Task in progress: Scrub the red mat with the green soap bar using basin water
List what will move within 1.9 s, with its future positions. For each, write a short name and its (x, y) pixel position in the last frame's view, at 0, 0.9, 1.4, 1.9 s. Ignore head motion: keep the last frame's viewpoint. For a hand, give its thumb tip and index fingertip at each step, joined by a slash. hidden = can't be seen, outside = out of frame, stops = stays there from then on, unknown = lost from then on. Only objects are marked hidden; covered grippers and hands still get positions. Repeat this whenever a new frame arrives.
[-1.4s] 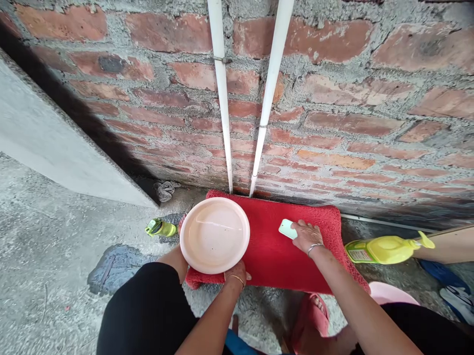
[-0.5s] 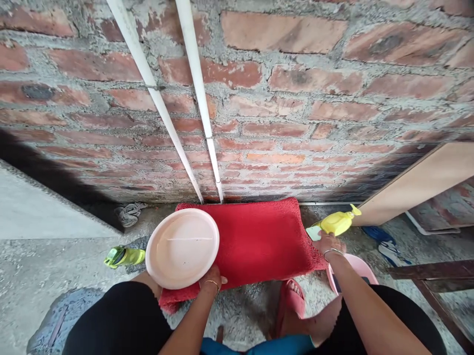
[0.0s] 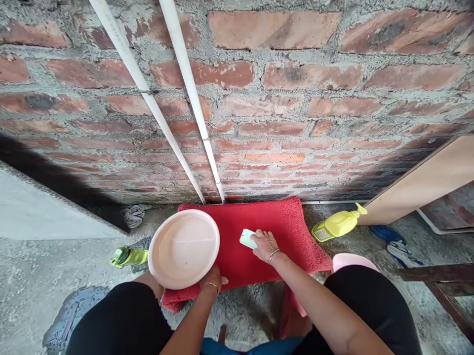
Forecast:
pale green soap-shaped scrub brush: (250, 239) (256, 230) (305, 230) (284, 240)
right hand: (258, 249)/(253, 239) (261, 240)/(259, 231) (302, 240)/(306, 232) (289, 253)/(288, 241)

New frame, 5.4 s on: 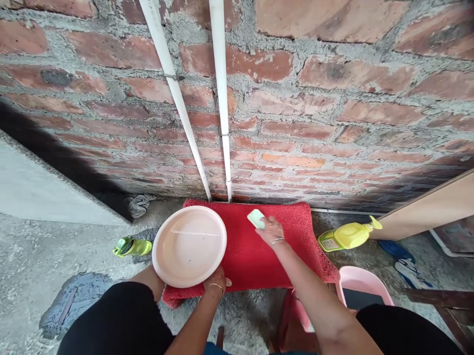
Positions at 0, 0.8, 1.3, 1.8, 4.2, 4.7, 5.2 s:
pale green soap-shaped scrub brush: (257, 219) (313, 217) (254, 223) (311, 252) (254, 279) (285, 265) (273, 259)
right hand: (258, 230)/(261, 221) (307, 224)/(315, 219) (258, 236)/(259, 225) (309, 265)/(316, 257) (264, 296)/(257, 278) (290, 286)/(288, 266) (277, 274)/(275, 259)

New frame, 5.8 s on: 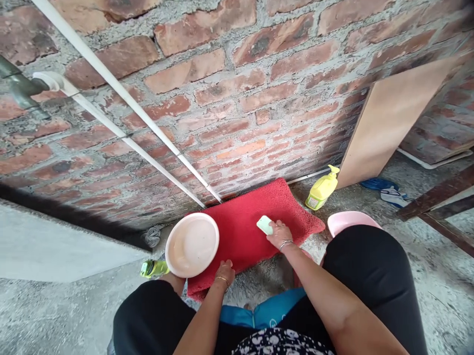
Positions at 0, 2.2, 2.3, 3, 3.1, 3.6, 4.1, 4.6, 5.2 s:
pale green soap-shaped scrub brush: (266, 226) (261, 230) (257, 236) (257, 239) (256, 237) (222, 218) (266, 201) (225, 206) (284, 183)
left hand: (231, 271)/(232, 267) (234, 264)/(231, 250) (236, 266)/(231, 247) (240, 275)/(236, 246) (238, 273)/(236, 246) (236, 258)/(234, 243) (240, 261)/(235, 241) (245, 265)/(234, 242) (243, 264)/(235, 241)
right hand: (269, 237)/(269, 225) (265, 240)/(264, 231) (264, 244)/(260, 234) (266, 248)/(261, 240) (262, 245)/(260, 238) (226, 227)/(224, 219) (270, 209)/(269, 201) (228, 214)/(228, 206) (278, 190)/(285, 185)

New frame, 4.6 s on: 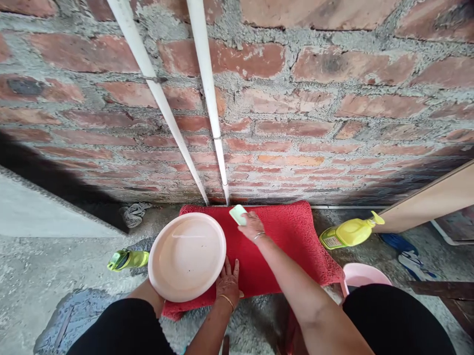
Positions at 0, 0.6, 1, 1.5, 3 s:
pale green soap-shaped scrub brush: (239, 215) (317, 212) (234, 226) (312, 223) (276, 239)
left hand: (242, 294)/(236, 260) (241, 292)/(237, 260) (241, 293)/(236, 259) (241, 292)/(236, 259) (231, 298)/(234, 270)
right hand: (241, 227)/(242, 216) (308, 218)/(315, 214) (240, 236)/(237, 226) (311, 232)/(314, 223) (284, 255)/(279, 240)

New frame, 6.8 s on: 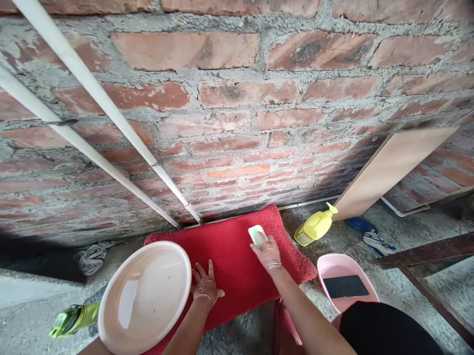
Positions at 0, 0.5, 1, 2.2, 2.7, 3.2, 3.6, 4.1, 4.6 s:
pale green soap-shaped scrub brush: (258, 236) (271, 230) (233, 228) (273, 218) (274, 222) (279, 231) (287, 239) (218, 267) (269, 259)
left hand: (219, 291)/(209, 261) (219, 293)/(209, 261) (217, 294)/(209, 261) (218, 294)/(209, 261) (222, 297)/(210, 261) (223, 296)/(211, 260) (223, 294)/(211, 261) (205, 323)/(206, 294) (207, 328)/(207, 298)
right hand: (253, 245)/(259, 233) (267, 238)/(270, 227) (231, 237)/(234, 225) (271, 226)/(274, 217) (274, 230)/(277, 219) (281, 239)/(283, 229) (292, 251)/(289, 239) (228, 277)/(221, 263) (274, 273)/(271, 257)

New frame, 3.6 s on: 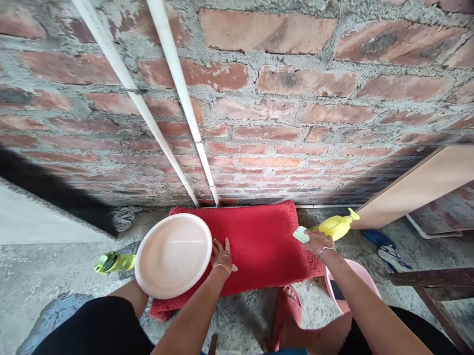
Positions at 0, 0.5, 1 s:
pale green soap-shaped scrub brush: (302, 235) (234, 246) (282, 249)
left hand: (234, 271)/(225, 241) (217, 291)/(219, 267) (218, 295)/(220, 271)
right hand: (305, 246)/(304, 235) (242, 257)/(236, 243) (286, 262)/(284, 247)

